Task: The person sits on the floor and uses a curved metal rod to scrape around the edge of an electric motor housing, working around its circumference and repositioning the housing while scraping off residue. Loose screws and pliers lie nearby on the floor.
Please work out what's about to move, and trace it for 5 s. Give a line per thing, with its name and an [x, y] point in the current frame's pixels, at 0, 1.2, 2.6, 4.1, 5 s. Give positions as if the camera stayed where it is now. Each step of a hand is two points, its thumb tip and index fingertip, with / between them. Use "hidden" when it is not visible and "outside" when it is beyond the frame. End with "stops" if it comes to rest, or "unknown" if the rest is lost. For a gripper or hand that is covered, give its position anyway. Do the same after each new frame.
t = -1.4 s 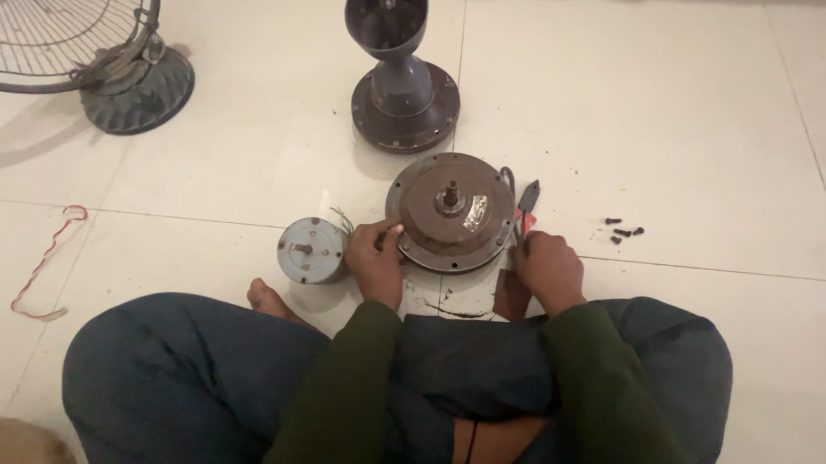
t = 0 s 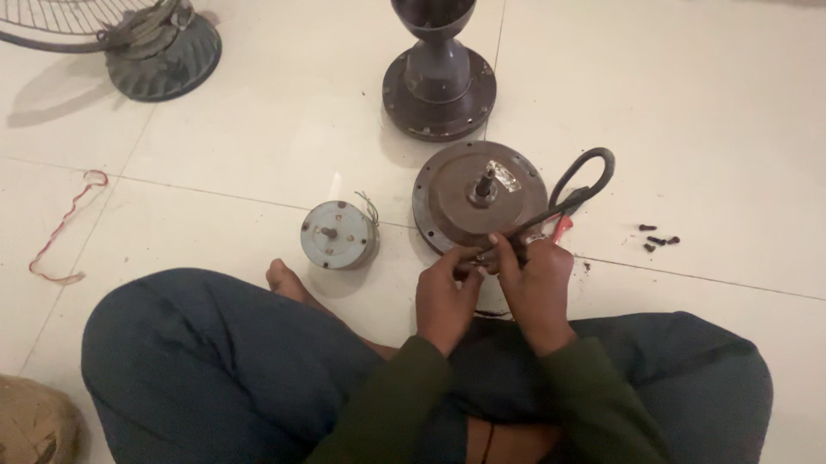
brown round motor housing: [480, 202] [478, 197] [459, 193] [474, 195] [471, 194]
metal rod with looped handle: [552, 210] [533, 227] [496, 205] [520, 204] [513, 193]
left hand: [477, 270]/[477, 252] [470, 270]/[479, 253] [480, 256]/[482, 241] [484, 254]/[488, 243] [493, 255]/[496, 243]
right hand: [491, 237]/[502, 249] [488, 248]/[494, 250] [471, 155]/[457, 195] [544, 168]/[502, 171] [528, 145]/[506, 153]

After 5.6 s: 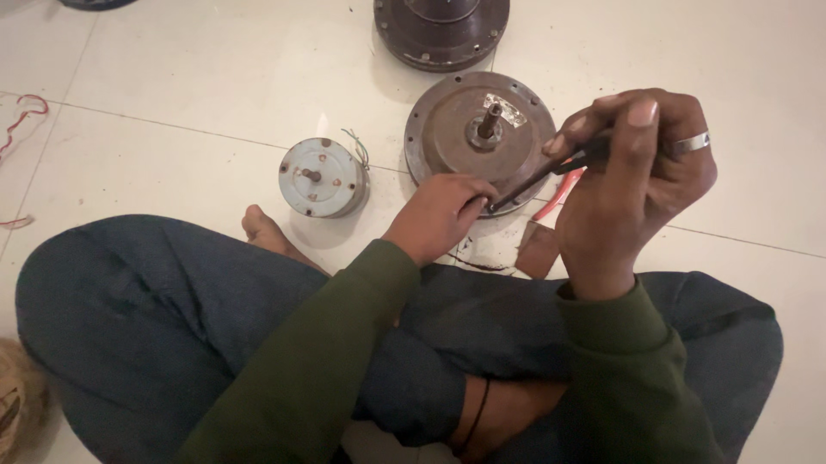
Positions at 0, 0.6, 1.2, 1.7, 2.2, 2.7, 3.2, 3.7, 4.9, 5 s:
metal rod with looped handle: [565, 159] [567, 166] [548, 126] [738, 128] [598, 176] [569, 159] [573, 163] [617, 165] [570, 155] [569, 154]
left hand: [483, 204]/[494, 194] [507, 211]/[503, 192] [481, 221]/[490, 194] [495, 218]/[486, 202] [468, 213]/[484, 201] [461, 220]/[458, 208] [481, 202]/[482, 201] [494, 251]/[497, 232] [504, 214]/[511, 201] [504, 213]/[515, 199]
right hand: [645, 110]/[604, 131] [599, 54]/[580, 75] [593, 92]/[578, 64] [802, 74]/[738, 73] [607, 129]/[584, 132] [551, 144]/[557, 136] [547, 153]/[547, 170] [597, 153]/[598, 146] [544, 142]/[556, 138] [543, 142]/[558, 137]

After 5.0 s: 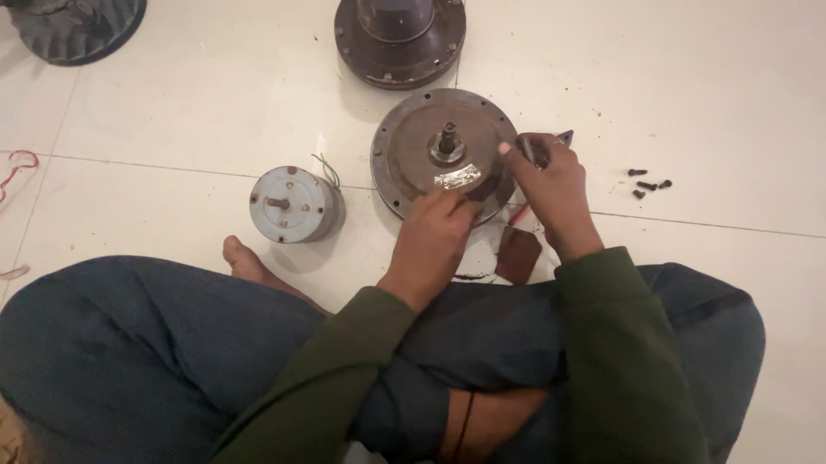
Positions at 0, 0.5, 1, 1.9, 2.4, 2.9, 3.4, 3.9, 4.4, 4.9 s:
metal rod with looped handle: [534, 157] [536, 159] [562, 159] [540, 173] [533, 183] [531, 204] [501, 176] [514, 201] [500, 176] [523, 198]
right hand: [505, 148]/[523, 141] [504, 152]/[528, 137] [535, 122]/[539, 124] [635, 111]/[565, 105] [626, 124]/[564, 125] [617, 167]/[557, 169] [508, 160]/[502, 154] [536, 184]/[522, 184] [516, 179]/[494, 152] [535, 152]/[521, 134]

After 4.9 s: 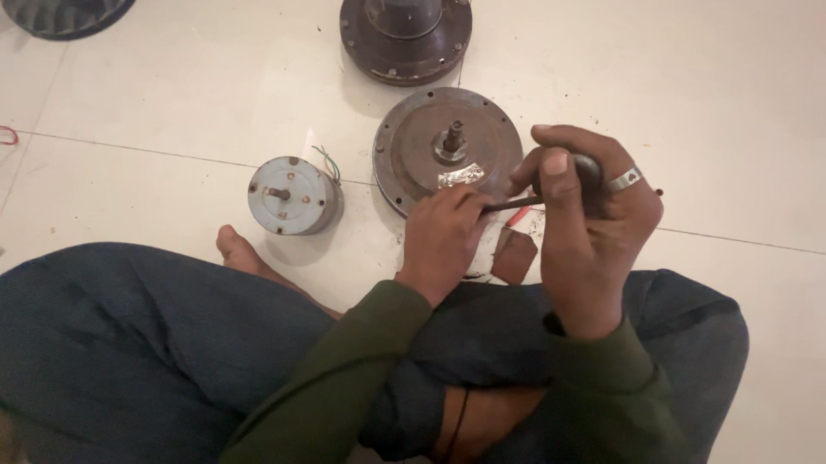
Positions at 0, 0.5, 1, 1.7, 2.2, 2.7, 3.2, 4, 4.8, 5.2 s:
metal rod with looped handle: [539, 196] [530, 180] [555, 185] [548, 193] [534, 165] [517, 170] [615, 171] [570, 174] [527, 183] [535, 219]
left hand: [490, 220]/[491, 206] [484, 219]/[490, 201] [494, 225]/[479, 208] [477, 216]/[485, 198] [502, 208]/[500, 189] [493, 213]/[495, 201] [495, 228]/[497, 200] [487, 224]/[486, 207] stops
right hand: [555, 150]/[540, 132] [551, 170]/[540, 170] [623, 160]/[625, 94] [566, 168]/[570, 143] [526, 174]/[538, 108] [526, 170]/[533, 117] [700, 147]/[685, 114] [643, 132]/[629, 122] [560, 160]/[548, 130] [555, 224]/[504, 209]

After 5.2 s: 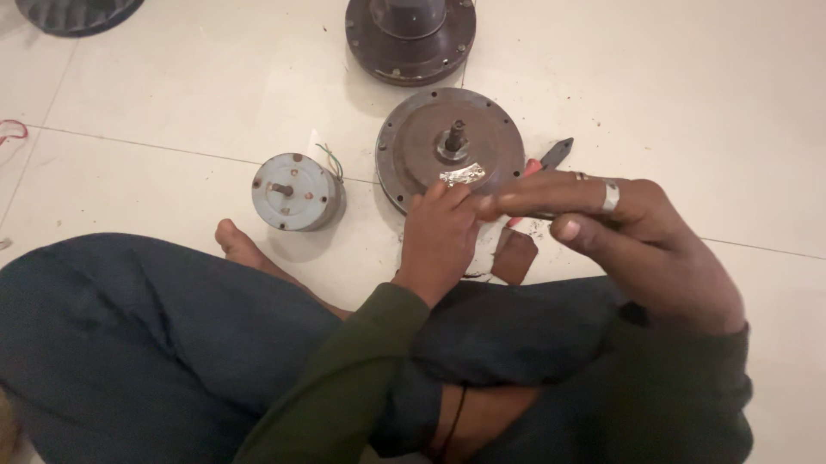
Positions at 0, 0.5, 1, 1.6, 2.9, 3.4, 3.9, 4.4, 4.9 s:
metal rod with looped handle: [532, 215] [517, 175] [511, 156] [507, 174] [531, 177] [541, 168] [538, 172] [531, 171] [540, 176]
right hand: [551, 220]/[502, 205] [573, 162]/[525, 158] [561, 142]/[524, 121] [535, 179]/[511, 144] [548, 182]/[530, 142] [568, 181]/[553, 148] [561, 177]/[546, 137] [555, 175]/[545, 138] [543, 162]/[564, 122]

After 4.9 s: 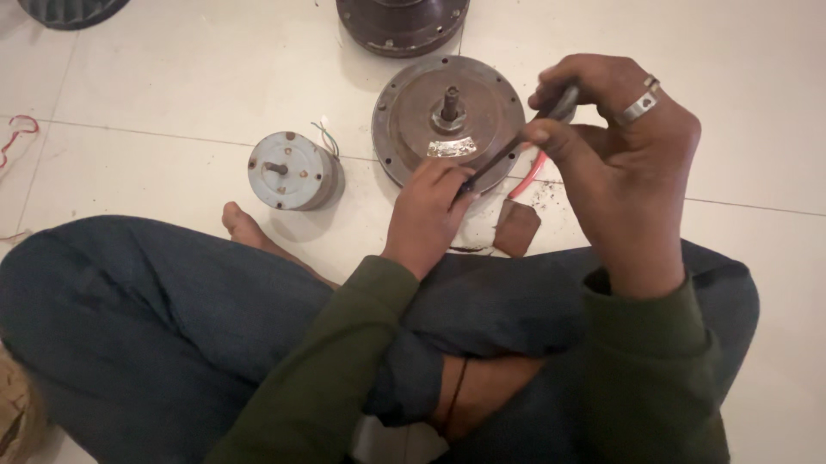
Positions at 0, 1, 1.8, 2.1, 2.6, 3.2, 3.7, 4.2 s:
metal rod with looped handle: [521, 137] [591, 124] [535, 136] [557, 206] [502, 184] [478, 190] [468, 200] [468, 207]
left hand: [474, 198]/[469, 176] [466, 203]/[460, 180] [469, 213]/[463, 187] [451, 205]/[458, 187] [387, 163]/[353, 105] [346, 142]/[296, 92] [362, 151]/[319, 105] [357, 149]/[322, 106]
right hand: [524, 122]/[542, 77] [660, 90]/[647, 51] [594, 100]/[567, 103] [590, 204]/[594, 187] [503, 209]/[514, 206] [491, 216]/[500, 216] [485, 220]/[500, 221] [484, 221]/[497, 221]

